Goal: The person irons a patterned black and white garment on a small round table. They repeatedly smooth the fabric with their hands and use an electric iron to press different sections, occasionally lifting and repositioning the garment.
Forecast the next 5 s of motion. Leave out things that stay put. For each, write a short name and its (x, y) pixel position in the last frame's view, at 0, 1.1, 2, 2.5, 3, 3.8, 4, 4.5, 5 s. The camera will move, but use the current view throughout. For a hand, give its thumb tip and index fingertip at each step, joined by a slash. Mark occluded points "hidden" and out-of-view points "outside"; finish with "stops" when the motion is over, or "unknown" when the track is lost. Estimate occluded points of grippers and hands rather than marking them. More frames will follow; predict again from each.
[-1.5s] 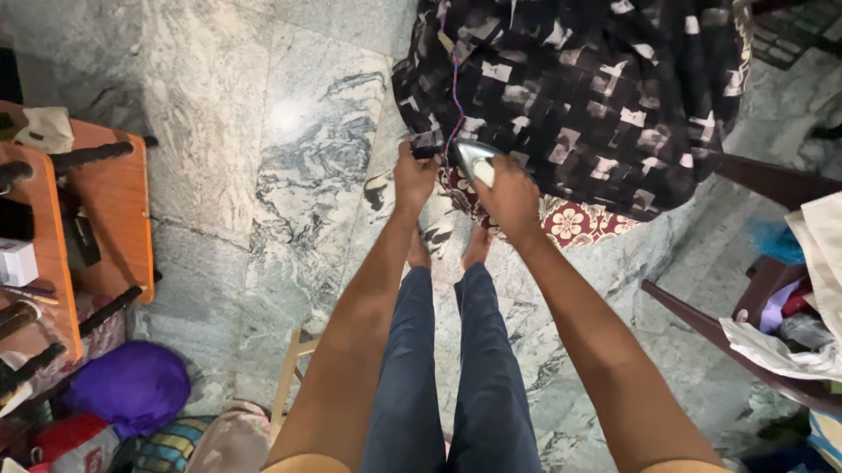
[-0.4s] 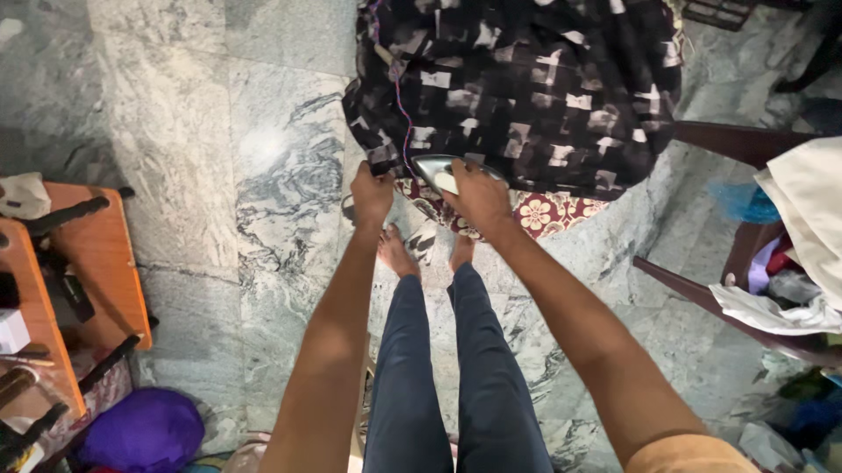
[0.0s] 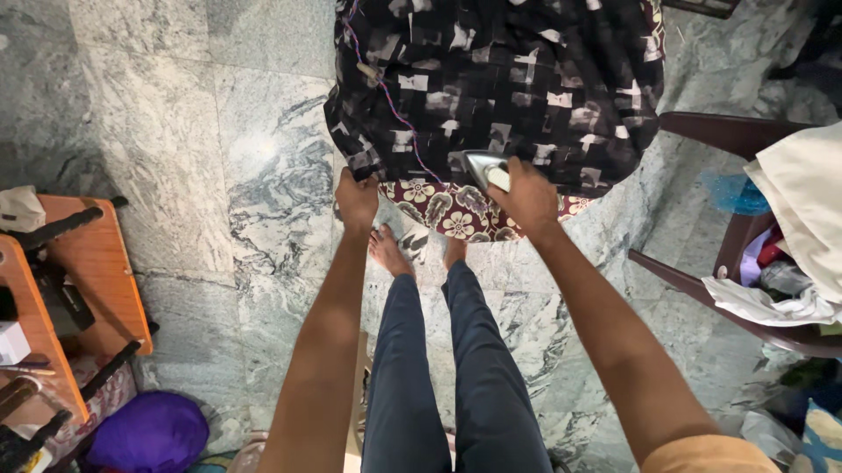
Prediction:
cream and silver electric iron: (501, 175) (519, 146) (508, 106) (465, 78) (461, 93) (538, 94) (535, 108) (520, 149) (514, 140)
left hand: (372, 175)/(361, 175) (419, 170)/(391, 151) (410, 171)/(379, 118) (410, 164)/(380, 105) (416, 167)/(379, 105) (423, 172)/(379, 108) (422, 174)/(381, 111) (419, 170)/(380, 110) (427, 172)/(385, 110)
right hand: (487, 192)/(507, 170) (500, 164)/(517, 135) (490, 119)/(509, 97) (444, 91)/(461, 66) (440, 118)/(451, 90) (523, 84)/(550, 82) (518, 106)/(542, 96) (492, 161)/(514, 146) (501, 151)/(519, 133)

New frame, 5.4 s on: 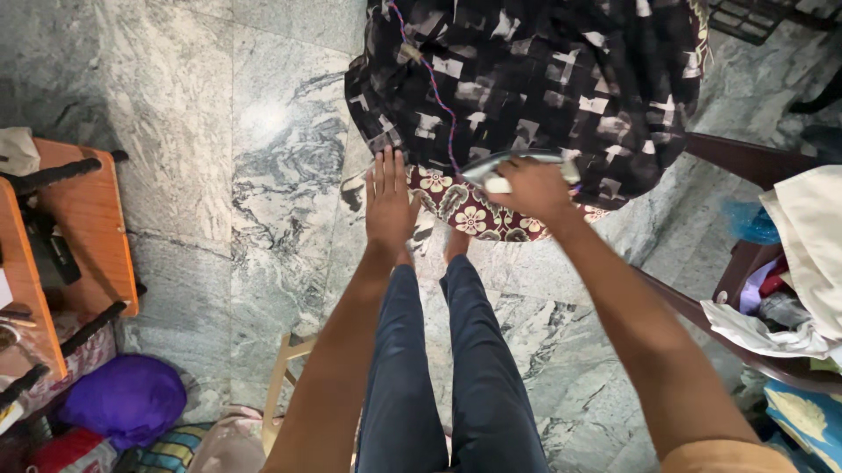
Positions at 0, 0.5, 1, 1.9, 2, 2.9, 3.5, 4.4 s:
cream and silver electric iron: (516, 173) (482, 178) (545, 167) (572, 128) (566, 113) (542, 111) (472, 69) (558, 171)
left hand: (421, 193)/(395, 153) (444, 217)/(438, 206) (544, 381)/(550, 364) (606, 372)/(621, 338) (617, 376)/(633, 341) (479, 176)/(472, 154) (415, 154)/(407, 127) (399, 146)/(403, 102)
right hand: (487, 195)/(503, 168) (460, 193)/(480, 170) (538, 158)/(563, 158) (563, 114)/(580, 122) (556, 102)/(577, 104) (522, 112)/(547, 105) (449, 82)/(469, 60) (532, 199)/(540, 170)

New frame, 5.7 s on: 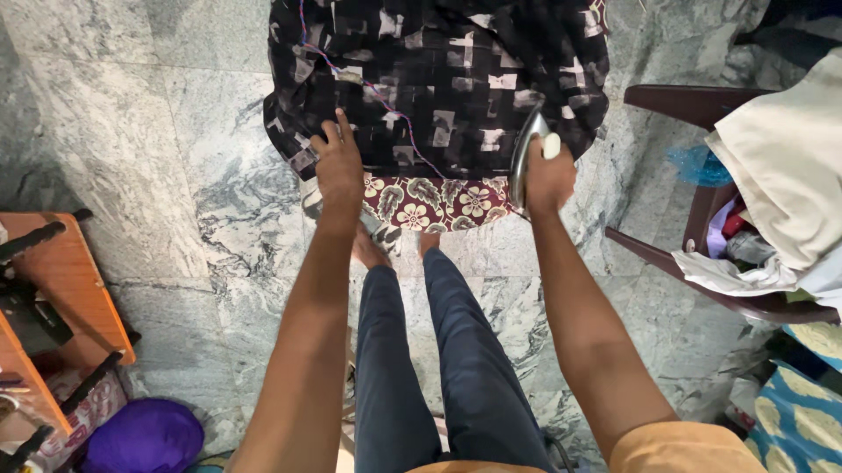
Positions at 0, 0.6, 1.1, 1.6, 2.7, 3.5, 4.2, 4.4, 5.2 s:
cream and silver electric iron: (537, 158) (467, 122) (377, 91) (338, 73) (434, 109) (582, 253) hidden outside outside
left hand: (342, 165)/(336, 111) (350, 165)/(335, 108) (340, 157)/(334, 109) (340, 163)/(328, 120) (338, 167)/(330, 126) (446, 240)/(446, 200) outside outside (350, 19)/outside
right hand: (533, 136)/(547, 150) (461, 112)/(484, 107) (381, 105)/(392, 81) (349, 95)/(359, 66) (436, 114)/(460, 100) (560, 213)/(550, 182) outside outside outside

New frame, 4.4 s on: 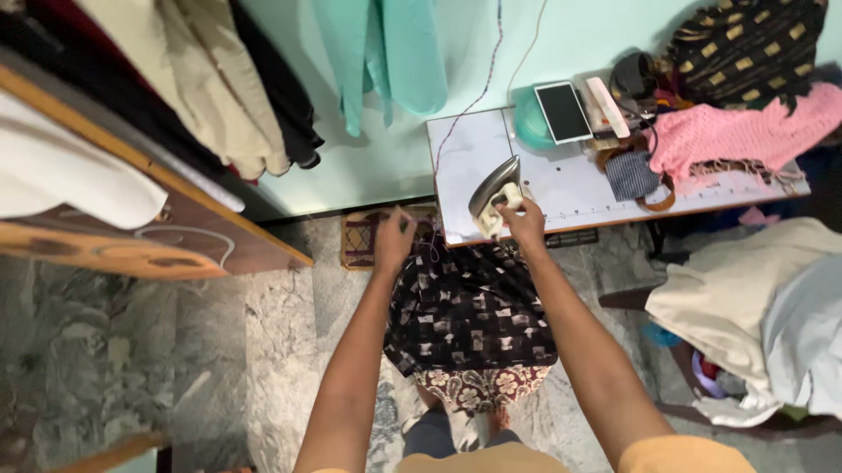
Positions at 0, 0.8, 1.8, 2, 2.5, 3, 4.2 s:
cream and silver electric iron: (499, 200) (512, 167) (494, 153) stops
black and white patterned shirt: (471, 309) (471, 309) (471, 309) (471, 309) (461, 284) (457, 266) (394, 387)
left hand: (414, 222)/(408, 218) (427, 282)/(420, 264) (408, 309)/(408, 308) (414, 267)/(408, 266) (426, 275)/(424, 276) (427, 325)/(422, 320) (335, 366)/(325, 362)
right hand: (500, 208)/(506, 206) (509, 191)/(520, 184) (474, 339)/(476, 328) (479, 300)/(477, 297) (446, 253)/(452, 262) (476, 325)/(474, 323) (499, 325)/(503, 311)

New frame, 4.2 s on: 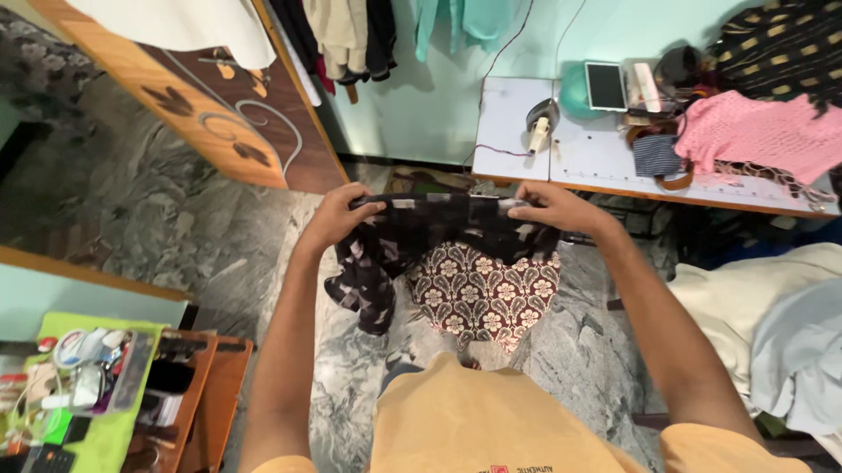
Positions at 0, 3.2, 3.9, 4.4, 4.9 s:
black and white patterned shirt: (421, 236) (417, 175) (386, 196) (389, 228) (370, 263)
left hand: (382, 206)/(374, 205) (316, 151)/(318, 157) (306, 159)/(303, 157) (296, 192)/(296, 194) (280, 220)/(276, 228)

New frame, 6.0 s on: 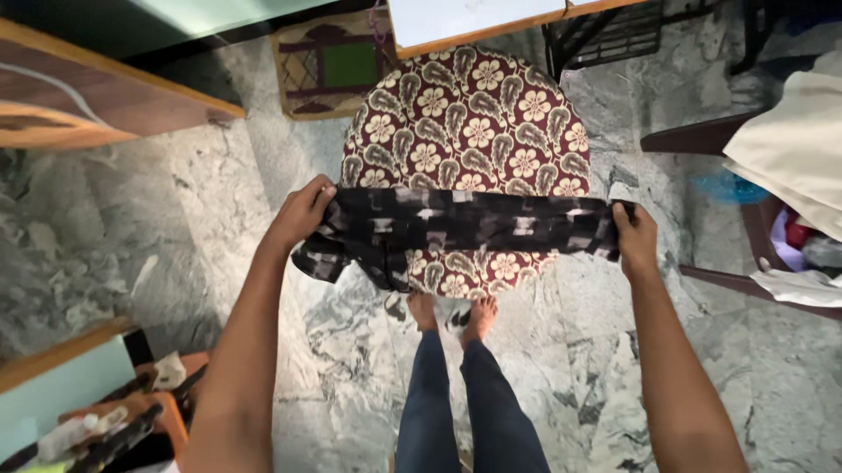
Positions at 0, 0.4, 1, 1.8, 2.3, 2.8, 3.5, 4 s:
cream and silver electric iron: hidden hidden hidden hidden hidden outside (460, 201) (398, 207)
black and white patterned shirt: (421, 226) (413, 201) (403, 200) stops
left hand: (333, 189)/(330, 190) (350, 151)/(347, 145) (416, 192)/(394, 151) (450, 210)/(432, 144) (455, 197)/(433, 137) (402, 151)/(384, 124) (382, 265)/(365, 276) (351, 246)/(337, 233)
right hand: (616, 206)/(613, 207) (592, 168)/(600, 161) (531, 184)/(556, 158) (504, 186)/(542, 152) (519, 92)/(539, 71) outside (508, 189)/(502, 185) (397, 188)/(417, 185)

